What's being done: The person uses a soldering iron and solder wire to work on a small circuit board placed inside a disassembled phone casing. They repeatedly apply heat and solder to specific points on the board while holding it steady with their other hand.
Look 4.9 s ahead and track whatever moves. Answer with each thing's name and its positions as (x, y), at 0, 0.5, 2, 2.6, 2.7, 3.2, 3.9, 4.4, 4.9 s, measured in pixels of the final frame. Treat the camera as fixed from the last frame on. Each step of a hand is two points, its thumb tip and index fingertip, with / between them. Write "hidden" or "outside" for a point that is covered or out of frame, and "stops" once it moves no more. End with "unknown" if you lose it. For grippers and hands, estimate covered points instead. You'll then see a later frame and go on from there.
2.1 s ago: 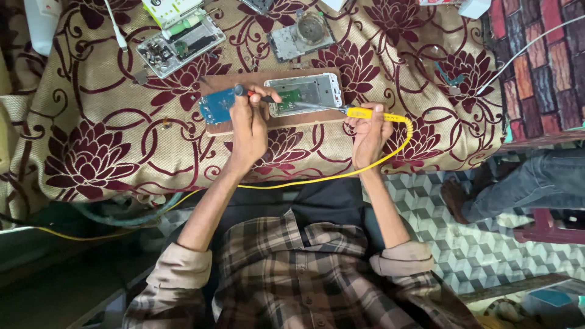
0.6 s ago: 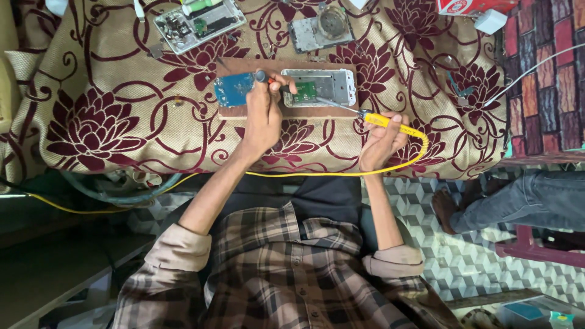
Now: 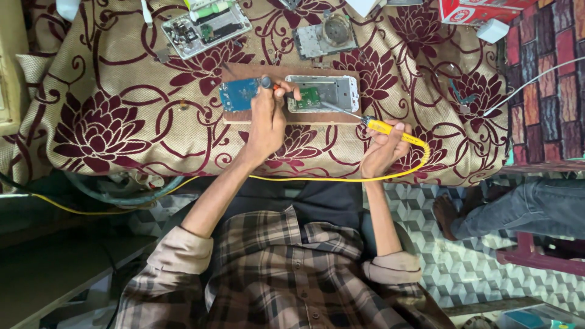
yellow soldering iron: (374, 124) (371, 124) (383, 124) (327, 132) (327, 133) (314, 132) (314, 127) (315, 127) (311, 121)
small screwdriver with grey cap: (271, 84) (271, 86) (256, 85) (227, 76) (230, 74) (226, 75) stops
blue phone motherboard: (246, 94) (246, 94) (246, 94) (257, 91) (257, 90) (253, 91) stops
left hand: (272, 91)/(286, 88) (271, 91)/(286, 90) (262, 86)/(274, 86) (236, 76)/(245, 76) (236, 76)/(246, 77) (231, 79)/(241, 74) (229, 87)/(239, 78) (230, 81)/(236, 66) (232, 83)/(237, 69)
right hand: (405, 125)/(389, 123) (396, 123)/(386, 124) (416, 130)/(386, 130) (337, 141)/(338, 131) (340, 142)/(339, 133) (324, 140)/(326, 131) (325, 132)/(326, 127) (328, 132)/(328, 126) (324, 123)/(324, 120)

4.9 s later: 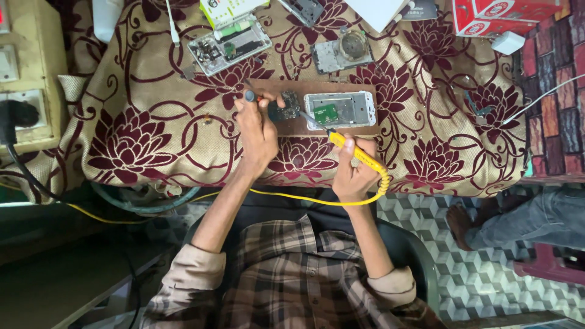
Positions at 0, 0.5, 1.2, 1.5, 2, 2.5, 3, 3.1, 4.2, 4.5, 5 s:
yellow soldering iron: (336, 139) (338, 115) (348, 99) (346, 86) (352, 87) (370, 120) (361, 137) (361, 136) (363, 133) (362, 133) (351, 136)
small screwdriver with grey cap: (255, 97) (256, 97) (259, 94) (262, 92) (265, 92) (265, 93) (258, 87) (257, 87) (266, 74) (263, 74) (271, 82)
blue phone motherboard: (274, 107) (273, 106) (282, 99) (283, 97) (283, 97) (283, 98) (285, 96) (284, 96) (284, 91) (284, 95) (281, 96)
left hand: (260, 103)/(267, 90) (261, 108)/(264, 88) (265, 104)/(274, 91) (266, 105)/(279, 90) (268, 105)/(282, 89) (271, 99)/(281, 93) (265, 90)/(273, 90) (262, 95)/(272, 89) (269, 82)/(278, 72) (267, 76)/(278, 76) (273, 93)/(283, 80)
right hand: (349, 140)/(349, 138) (348, 108)/(349, 125) (358, 87)/(360, 103) (345, 80)/(349, 83) (352, 76)/(353, 87) (394, 115)/(377, 117) (381, 138)/(370, 138) (380, 138)/(371, 138) (383, 136)/(373, 132) (381, 138)/(373, 133) (365, 139)/(361, 136)

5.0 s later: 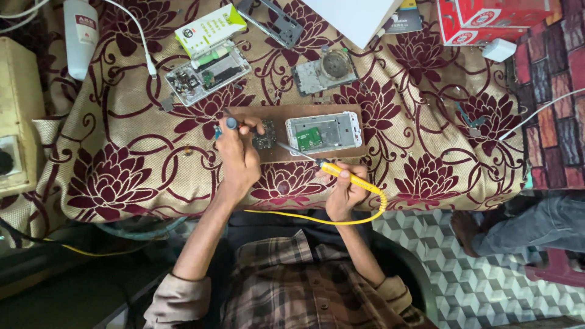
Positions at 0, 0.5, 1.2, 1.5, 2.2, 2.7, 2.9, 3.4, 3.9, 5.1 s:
yellow soldering iron: (329, 168) (324, 170) (322, 171) (323, 170) (298, 148) (326, 169) (325, 167) (320, 165) (303, 126) (409, 151)
small screwdriver with grey cap: (236, 124) (231, 126) (232, 127) (231, 127) stops
left hand: (240, 133)/(248, 122) (235, 142)/(243, 127) (235, 142)/(241, 132) (235, 140)/(237, 123) (231, 148)/(236, 136) (229, 141)/(234, 127) (231, 142)/(236, 130) (235, 145)/(237, 134) (238, 143)/(245, 126) (236, 132)/(245, 126)
right hand: (343, 172)/(340, 167) (340, 175)/(336, 171) (338, 173)/(333, 172) (339, 172)/(335, 172) (303, 144)/(317, 156) (350, 169)/(342, 167) (347, 169)/(340, 168) (337, 162)/(334, 168) (289, 120)/(307, 127) (429, 142)/(416, 149)

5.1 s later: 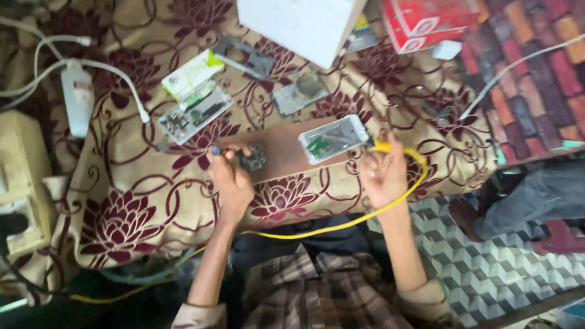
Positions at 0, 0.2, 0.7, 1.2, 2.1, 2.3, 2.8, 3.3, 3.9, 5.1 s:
yellow soldering iron: (379, 146) (399, 165) (466, 162) (462, 176) (455, 150) (452, 163) (447, 163) (437, 161) (434, 159) (449, 150)
small screwdriver with grey cap: (220, 152) (230, 158) (328, 160) (376, 147) hidden hidden (335, 158) hidden hidden hidden
small green circuit board: (318, 146) (318, 146) (318, 146) (318, 146) (318, 146) (318, 146) (318, 146) (298, 159) (270, 157) hidden
white phone casing: (333, 139) (333, 139) (333, 139) (344, 144) (328, 146) (326, 145) (334, 168) (333, 164) (312, 155) (312, 150)
left hand: (228, 155)/(235, 149) (244, 169)/(244, 158) (326, 166)/(336, 162) (379, 148)/(387, 153) (359, 182)/(366, 166) (352, 176)/(352, 167) (335, 179)/(336, 164) (309, 187)/(317, 169) (275, 173)/(280, 160) (265, 162)/(271, 160)
right hand: (394, 135)/(385, 143) (413, 157)/(403, 165) (487, 170)/(470, 155) (492, 180)/(468, 167) (458, 165)/(465, 145) (467, 178)/(461, 157) (464, 178)/(454, 159) (453, 175)/(442, 155) (447, 174)/(439, 154) (479, 161)/(448, 152)

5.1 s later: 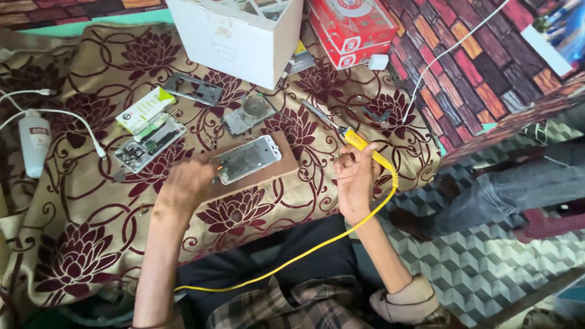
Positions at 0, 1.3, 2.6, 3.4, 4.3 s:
yellow soldering iron: (353, 139) (322, 151) (302, 140) (285, 136) (283, 132)
small screwdriver with grey cap: hidden (226, 205) (212, 158) (186, 168) (185, 166)
left hand: (201, 174)/(207, 172) (218, 180)/(229, 186) (213, 156)/(225, 161) (195, 164)/(204, 166) (196, 162)/(203, 164)
right hand: (376, 145)/(354, 141) (340, 154)/(328, 145) (323, 142)/(309, 133) (296, 137)/(291, 132) (287, 135)/(294, 137)

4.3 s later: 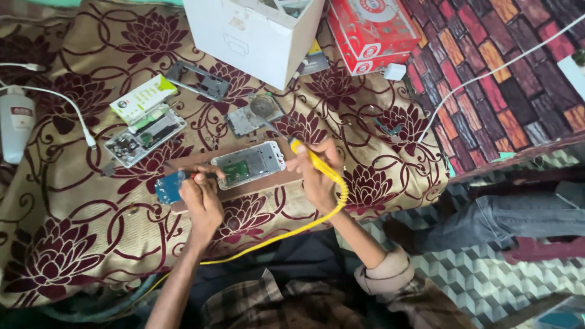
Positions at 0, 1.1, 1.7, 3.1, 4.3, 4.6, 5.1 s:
yellow soldering iron: (298, 147) (307, 161) (305, 163) (294, 177) (270, 189) stops
left hand: (200, 173)/(206, 174) (195, 172)/(204, 175) (193, 170)/(199, 172) (194, 169)/(200, 176) (189, 172)/(197, 177) stops
right hand: (302, 150)/(309, 154) (307, 169)/(310, 158) (318, 159)/(303, 158) (305, 174)/(301, 174) (276, 195)/(279, 185) stops

